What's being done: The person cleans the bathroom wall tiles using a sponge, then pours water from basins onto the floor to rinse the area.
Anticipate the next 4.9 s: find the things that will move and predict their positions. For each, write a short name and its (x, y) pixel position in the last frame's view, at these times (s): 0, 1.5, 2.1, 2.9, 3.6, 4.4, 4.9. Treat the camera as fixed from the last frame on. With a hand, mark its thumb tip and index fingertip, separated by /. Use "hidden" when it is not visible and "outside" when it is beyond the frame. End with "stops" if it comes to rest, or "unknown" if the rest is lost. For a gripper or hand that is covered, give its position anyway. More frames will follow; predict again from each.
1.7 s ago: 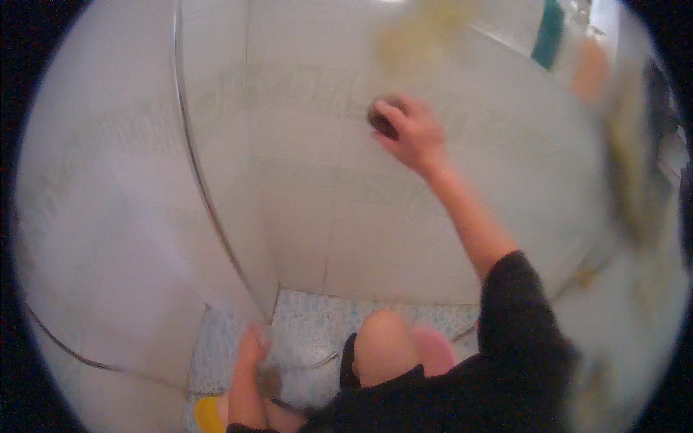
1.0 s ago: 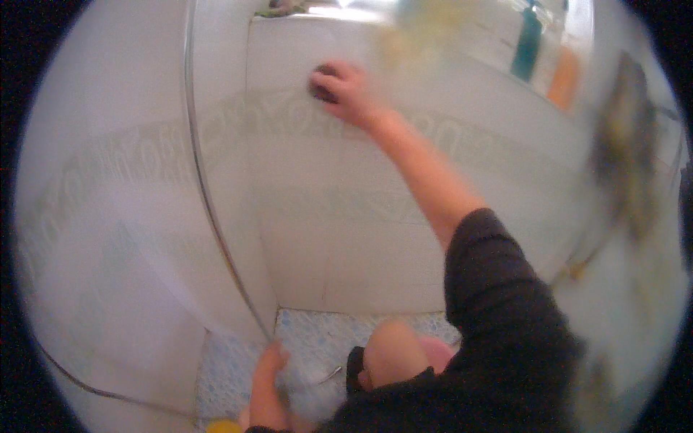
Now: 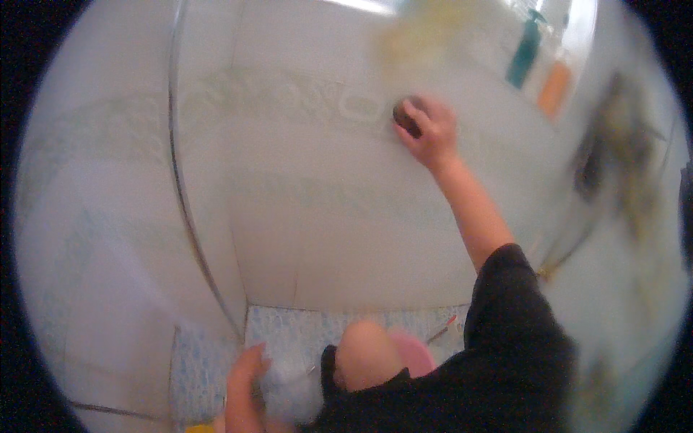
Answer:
dark scouring sponge: (407, 116) (367, 31) (334, 112) (321, 200) (339, 138) (341, 65) (343, 18)
left hand: (271, 363)/(260, 344) (255, 349)/(246, 331) (255, 344)/(249, 328) (259, 344)/(252, 326) (259, 350)/(250, 333) (263, 355)/(255, 338) (258, 361)/(248, 345)
right hand: (400, 127)/(406, 104) (359, 34)/(368, 14) (335, 121)/(337, 107) (325, 207)/(320, 201) (336, 153)/(338, 138) (416, 48)/(433, 42) (329, 26)/(352, 8)

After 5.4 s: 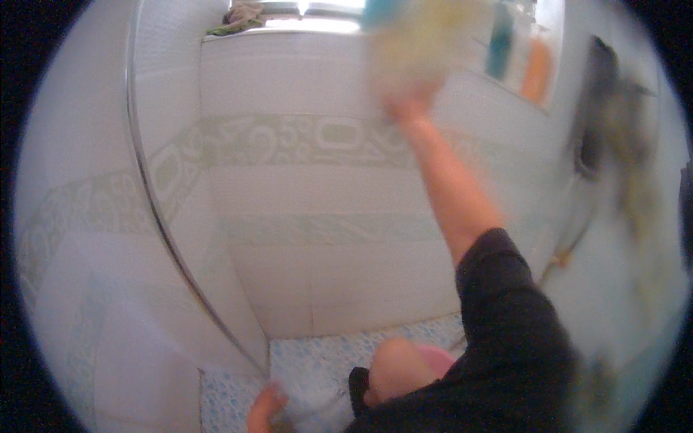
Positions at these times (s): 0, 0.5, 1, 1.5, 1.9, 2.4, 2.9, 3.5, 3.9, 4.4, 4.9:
dark scouring sponge: (308, 39) (349, 51) (391, 68) (443, 63) (474, 62) (520, 90) (522, 93) (525, 96) (525, 100) (525, 106) (524, 112)
left hand: (288, 398)/(276, 383) (301, 412)/(290, 402) (309, 403)/(296, 394) (314, 420)/(304, 408) (331, 388)/(321, 379) (317, 392)/(308, 384) (327, 400)/(320, 393) (326, 390)/(318, 383) (327, 396)/(316, 389) (320, 396)/(313, 387) (326, 397)/(316, 393)
right hand: (383, 61)/(403, 52) (421, 103)/(433, 96) (386, 75)/(402, 65) (533, 86)/(535, 86) (467, 65)/(481, 57) (513, 88)/(520, 85) (552, 109)/(562, 110) (518, 100)/(529, 93) (538, 99)/(546, 98) (530, 100)/(540, 99) (513, 113)/(520, 111)

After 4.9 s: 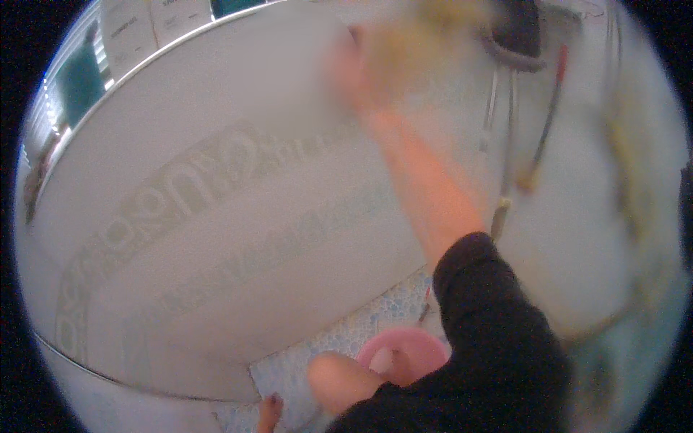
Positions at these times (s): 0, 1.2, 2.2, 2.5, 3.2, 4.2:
dark scouring sponge: (356, 37) (152, 128) (55, 196) (54, 202) (85, 155) (85, 143)
left hand: (282, 400)/(277, 395) (207, 325)/(200, 306) (68, 193)/(56, 195) (69, 194)/(56, 195) (112, 143)/(99, 142) (97, 144)/(88, 144)
right hand: (334, 52)/(347, 40) (141, 142)/(149, 117) (280, 145)/(270, 124) (298, 148)/(290, 128) (278, 159)/(267, 142) (251, 146)/(239, 130)

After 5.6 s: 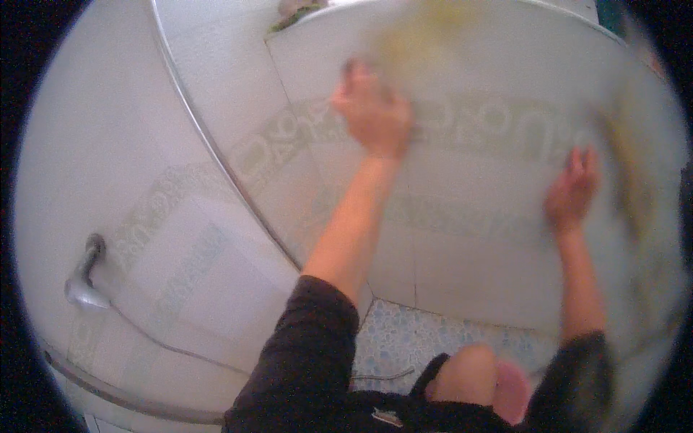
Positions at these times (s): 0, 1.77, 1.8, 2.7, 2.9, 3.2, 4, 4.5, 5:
dark scouring sponge: (356, 74) (372, 13) (363, 15) (424, 3) (369, 10) (280, 47) (361, 41) (307, 96) (469, 118)
brown and green rag: (300, 11) outside outside outside outside outside hidden hidden hidden
left hand: (395, 80)/(379, 67) outside outside (370, 347)/(375, 334) (354, 344)/(358, 332) (352, 334)/(354, 324) (342, 338)/(344, 329) (348, 336)/(351, 326) (346, 337)/(350, 326)
right hand: (565, 169)/(573, 148) (400, 30)/outside (386, 28)/outside (434, 14)/outside (365, 18)/outside (297, 54)/(272, 44) (383, 57)/(354, 36) (322, 111)/(301, 99) (480, 131)/(453, 110)

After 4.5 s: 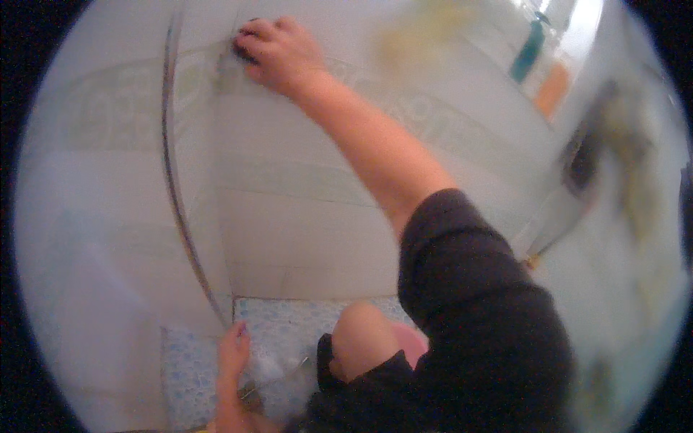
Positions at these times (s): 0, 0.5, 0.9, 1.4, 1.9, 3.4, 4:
dark scouring sponge: (247, 43) (384, 103) (257, 73) (260, 60) (411, 107) hidden (263, 85)
left hand: (246, 336)/(242, 324) (249, 335)/(246, 322) (235, 323)/(232, 311) (229, 342)/(226, 329) (236, 341)/(231, 327) (224, 340)/(220, 327) (213, 345)/(210, 337)
right hand: (251, 64)/(240, 44) (386, 114)/(376, 94) (263, 87)/(248, 71) (269, 74)/(251, 54) (406, 120)/(398, 98) (374, 93)/(386, 81) (254, 93)/(261, 71)

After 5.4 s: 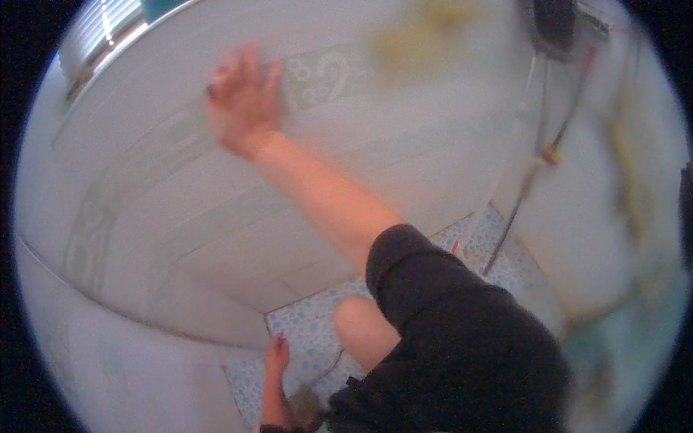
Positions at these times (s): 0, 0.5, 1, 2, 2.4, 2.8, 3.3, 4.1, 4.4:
dark scouring sponge: (213, 90) hidden hidden (464, 357) (461, 359) (454, 346) (445, 331) (445, 331) hidden
pink plastic basin: (423, 320) (423, 320) (423, 320) (423, 320) (423, 320) (405, 278) (383, 270) (330, 310) (323, 315)
left hand: (287, 343)/(283, 336) (292, 379)/(288, 375) (293, 352)/(288, 345) (320, 386)/(314, 382) (319, 384)/(315, 381) (326, 376)/(320, 373) (328, 366)/(321, 360) (311, 368)/(307, 365) (301, 369)/(297, 366)
right hand: (225, 96)/(228, 76) (410, 59)/(423, 46) unknown

